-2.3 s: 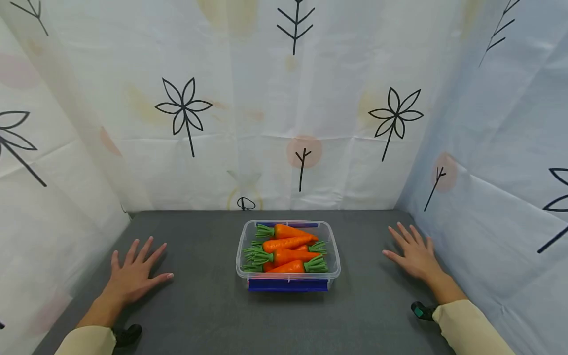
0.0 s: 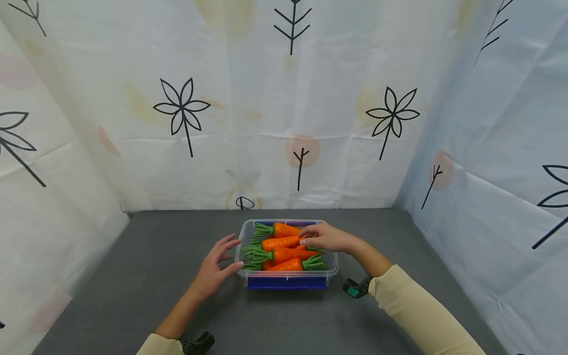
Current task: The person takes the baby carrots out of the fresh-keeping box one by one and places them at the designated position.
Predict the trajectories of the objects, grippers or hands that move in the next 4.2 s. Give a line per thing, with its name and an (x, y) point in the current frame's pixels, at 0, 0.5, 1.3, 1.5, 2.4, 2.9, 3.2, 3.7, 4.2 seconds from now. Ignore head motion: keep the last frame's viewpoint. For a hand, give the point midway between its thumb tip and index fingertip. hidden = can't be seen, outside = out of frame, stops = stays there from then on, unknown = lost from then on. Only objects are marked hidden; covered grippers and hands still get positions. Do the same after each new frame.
orange carrot with green top: (285, 255) (285, 255) (283, 253) (283, 253) (320, 214) (336, 212) (343, 217) (346, 223) (343, 225)
right hand: (299, 242) (291, 254) (292, 251) (293, 249) (327, 216) (343, 216) (351, 223) (354, 230) (348, 232)

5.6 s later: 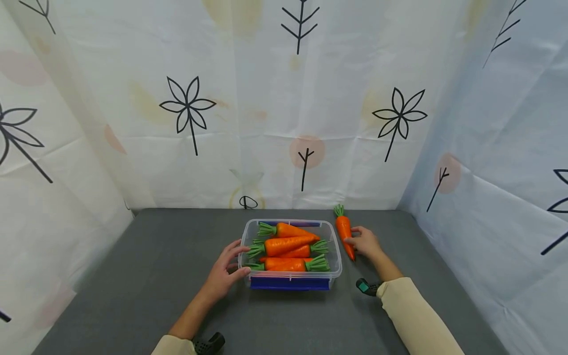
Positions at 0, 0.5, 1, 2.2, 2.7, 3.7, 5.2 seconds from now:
orange carrot with green top: (293, 264) (293, 264) (293, 264) (288, 265) (289, 256) (350, 220) (361, 236)
right hand: (348, 237) (350, 219) (321, 221) (291, 268) (296, 255) (354, 220) (365, 239)

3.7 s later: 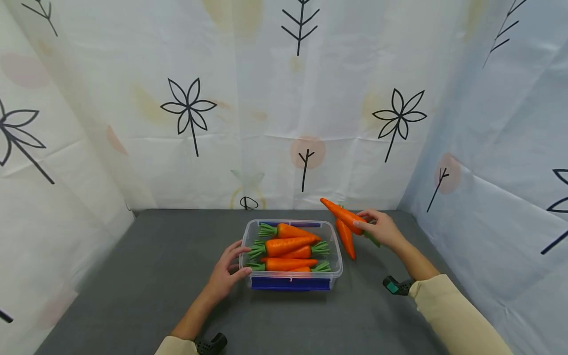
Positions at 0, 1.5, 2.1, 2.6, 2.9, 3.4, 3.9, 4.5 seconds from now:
orange carrot with green top: (351, 220) (361, 236) stops
right hand: (355, 221) (366, 240) (368, 228) (353, 208) (331, 209) (301, 228) (299, 244) (293, 246)

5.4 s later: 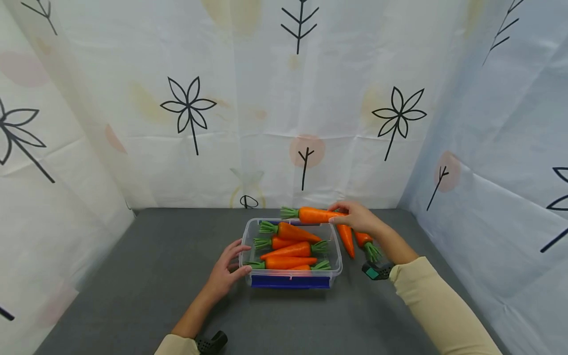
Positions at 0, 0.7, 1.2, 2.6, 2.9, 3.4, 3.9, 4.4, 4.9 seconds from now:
orange carrot with green top: (314, 216) (358, 204) (368, 216) (375, 229) stops
right hand: (328, 218) (368, 213) (378, 226) (382, 238) (383, 236) (380, 237) (369, 209) (324, 200) (297, 221)

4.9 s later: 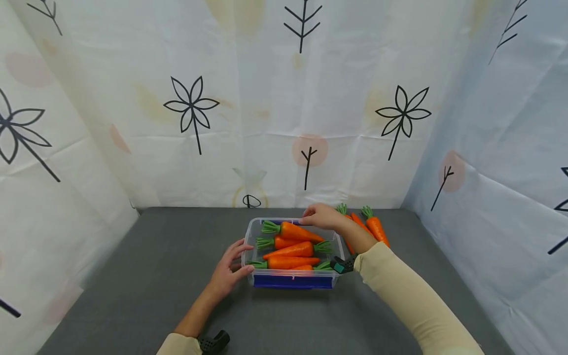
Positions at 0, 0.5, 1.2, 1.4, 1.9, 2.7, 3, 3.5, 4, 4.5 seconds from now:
orange carrot with green top: (294, 232) (293, 231) (290, 241) (289, 239) (304, 227) (352, 205) (369, 206) (388, 219) (395, 231) (394, 231)
right hand: (300, 221) (297, 231) (299, 243) (298, 239) (313, 228) (362, 212) (377, 215) (396, 230) (402, 242) (401, 244)

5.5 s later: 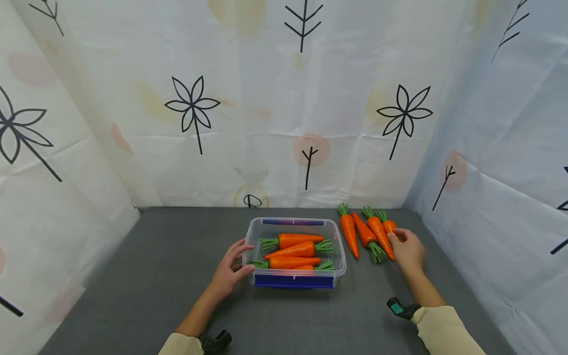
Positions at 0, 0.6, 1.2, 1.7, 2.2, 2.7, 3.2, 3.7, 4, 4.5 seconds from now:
orange carrot with green top: (292, 240) (292, 240) (292, 240) (292, 240) (292, 240) (292, 240) (294, 239) (293, 238) (291, 233) (280, 222)
left hand: (251, 258) (251, 258) (251, 258) (253, 257) (269, 241) (284, 237) (289, 241) (289, 242) (288, 235) (275, 227)
right hand: (392, 234) (364, 235) (348, 236) (333, 242) stops

